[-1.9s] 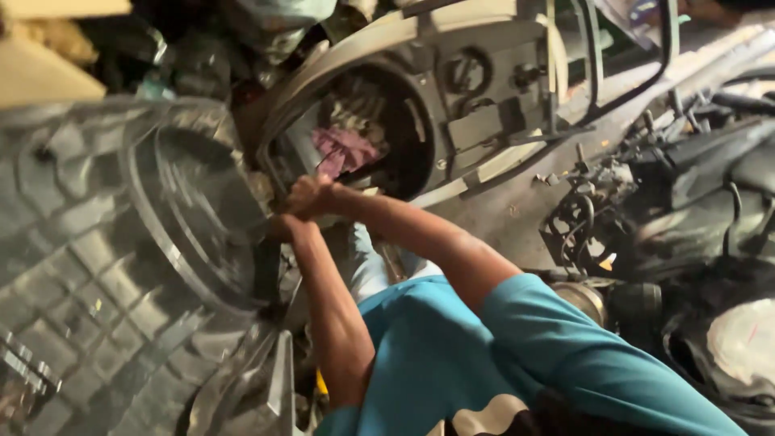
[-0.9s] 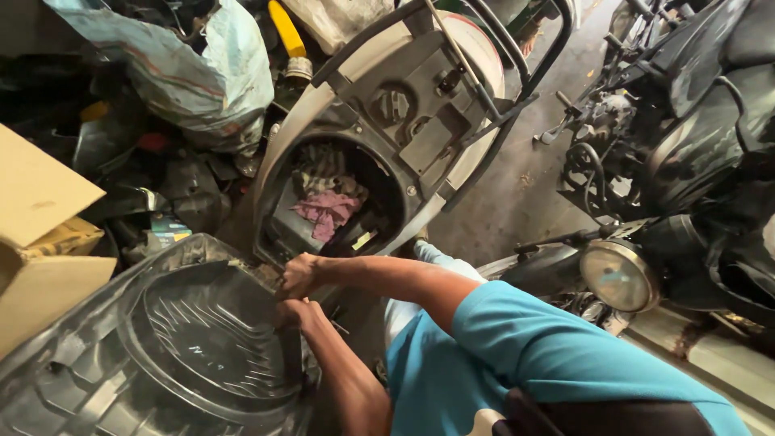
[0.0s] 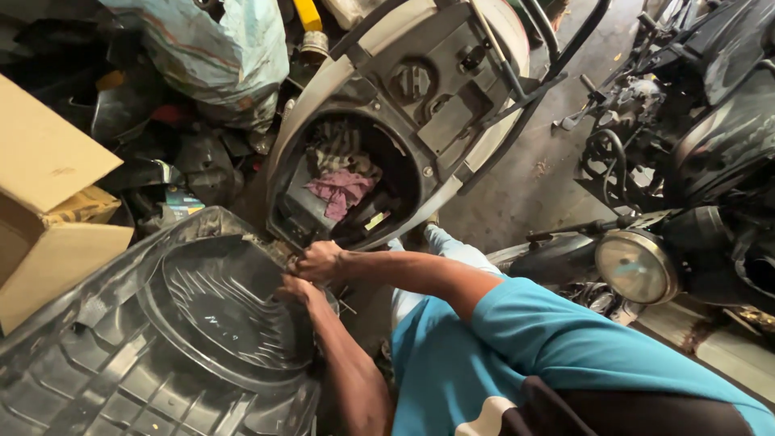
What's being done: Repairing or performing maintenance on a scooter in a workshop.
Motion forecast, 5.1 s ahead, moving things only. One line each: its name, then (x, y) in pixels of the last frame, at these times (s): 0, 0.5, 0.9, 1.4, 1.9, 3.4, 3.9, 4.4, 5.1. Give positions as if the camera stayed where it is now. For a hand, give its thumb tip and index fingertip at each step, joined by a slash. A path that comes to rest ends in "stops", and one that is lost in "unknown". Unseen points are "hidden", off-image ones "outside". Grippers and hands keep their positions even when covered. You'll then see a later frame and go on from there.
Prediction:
metal T-handle socket wrench: (292, 269) (294, 262) (288, 269) (270, 230) (264, 237) stops
left hand: (301, 271)/(302, 276) (286, 259)/(288, 261) (279, 258)/(286, 251) (256, 257)/(259, 249) (257, 268)/(262, 259) (269, 271)/(275, 260) stops
right hand: (311, 280)/(300, 269) (310, 264)/(302, 256) (305, 268)/(297, 266) (273, 231)/(265, 231) (270, 234)/(274, 229) (265, 241)/(267, 236) stops

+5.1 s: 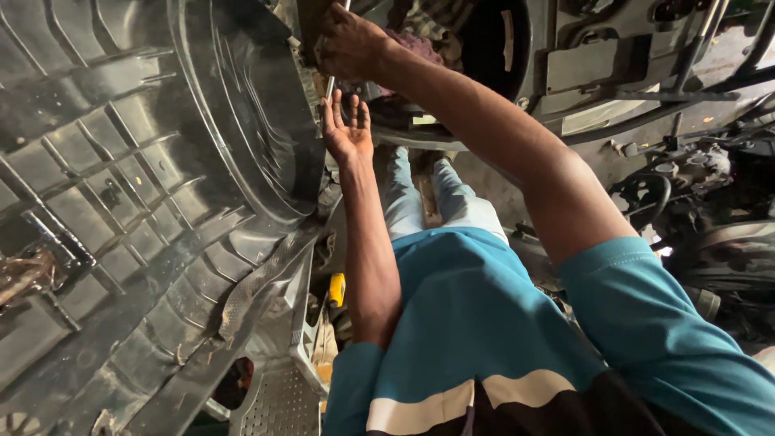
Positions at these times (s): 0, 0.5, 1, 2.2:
left hand: (321, 103)/(328, 94) (305, 79)/(312, 74) (309, 52)/(315, 48) (311, 82)/(318, 73)
right hand: (338, 72)/(341, 67) (343, 65)/(331, 56) (351, 50)/(339, 43) (340, 52)/(329, 51)

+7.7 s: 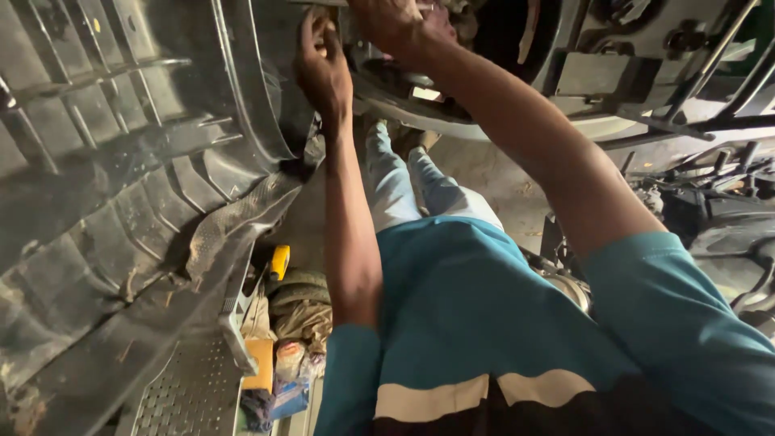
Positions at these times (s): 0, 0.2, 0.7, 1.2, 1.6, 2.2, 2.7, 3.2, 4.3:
metal T-handle socket wrench: (335, 4) (342, 9) (335, 9) (339, 11) (340, 4) (343, 17) (345, 16) (350, 20) (353, 18)
left hand: (329, 25)/(311, 7) (322, 4)/(315, 12) (322, 10)/(276, 19) (324, 3)/outside outside outside outside outside outside
right hand: (366, 18)/outside (357, 21)/(357, 6) (353, 39)/(354, 16) (355, 37)/(358, 27) (353, 25)/(356, 19) (348, 49)/(349, 37) (349, 39)/(347, 5) (348, 44)/(350, 13) (348, 57)/(357, 10)

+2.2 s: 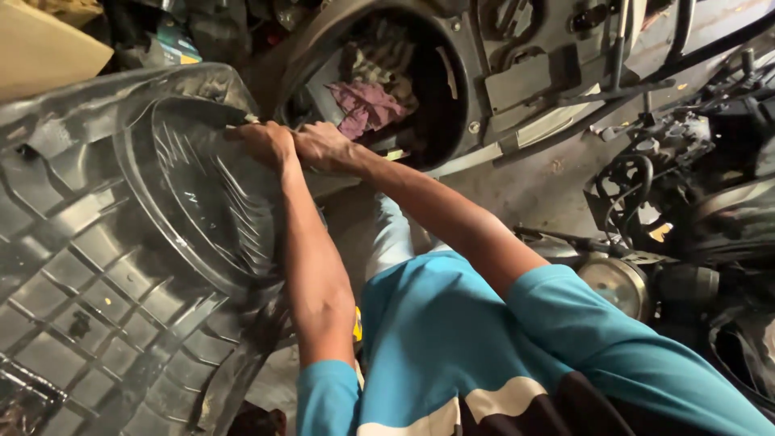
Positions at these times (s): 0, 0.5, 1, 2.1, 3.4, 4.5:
left hand: (265, 124)/(231, 130) (262, 122)/(228, 123) (274, 121)/(229, 113) (264, 101)/(233, 96) (249, 97)/(229, 97) (262, 84)/(250, 86)
right hand: (296, 155)/(294, 144) (293, 147)/(283, 123) (295, 151)/(287, 127) (298, 160)/(291, 123) (285, 155)/(285, 138) (290, 158)/(292, 132)

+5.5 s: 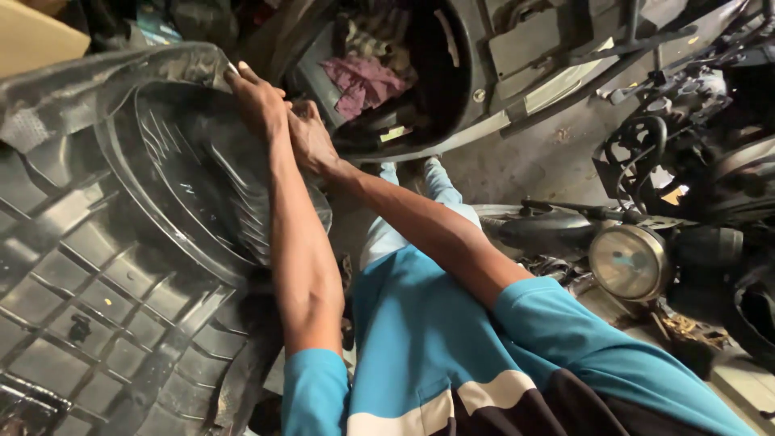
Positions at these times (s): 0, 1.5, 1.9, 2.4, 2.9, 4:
metal T-handle socket wrench: (271, 99) (497, 103) (491, 133) (477, 90) (497, 84) (543, 95)
left hand: (241, 62)/(245, 69) (481, 101)/(476, 105) (478, 111)/(471, 107) (471, 93)/(459, 98) (498, 88)/(485, 87) (510, 18)/(517, 0)
right hand: (278, 132)/(278, 108) (573, 138)/(556, 138) (567, 147)/(524, 150) (524, 118)/(503, 105) (548, 122)/(532, 82) (560, 117)/(544, 100)

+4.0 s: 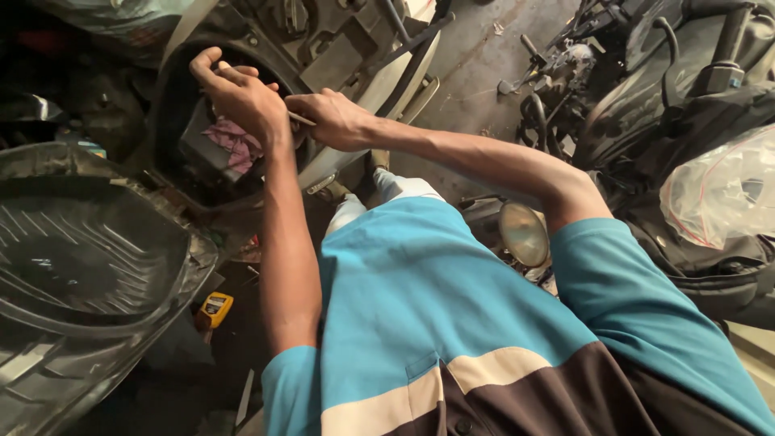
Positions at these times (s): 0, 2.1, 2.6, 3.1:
metal T-handle socket wrench: (286, 111) hidden (222, 26) (230, 19)

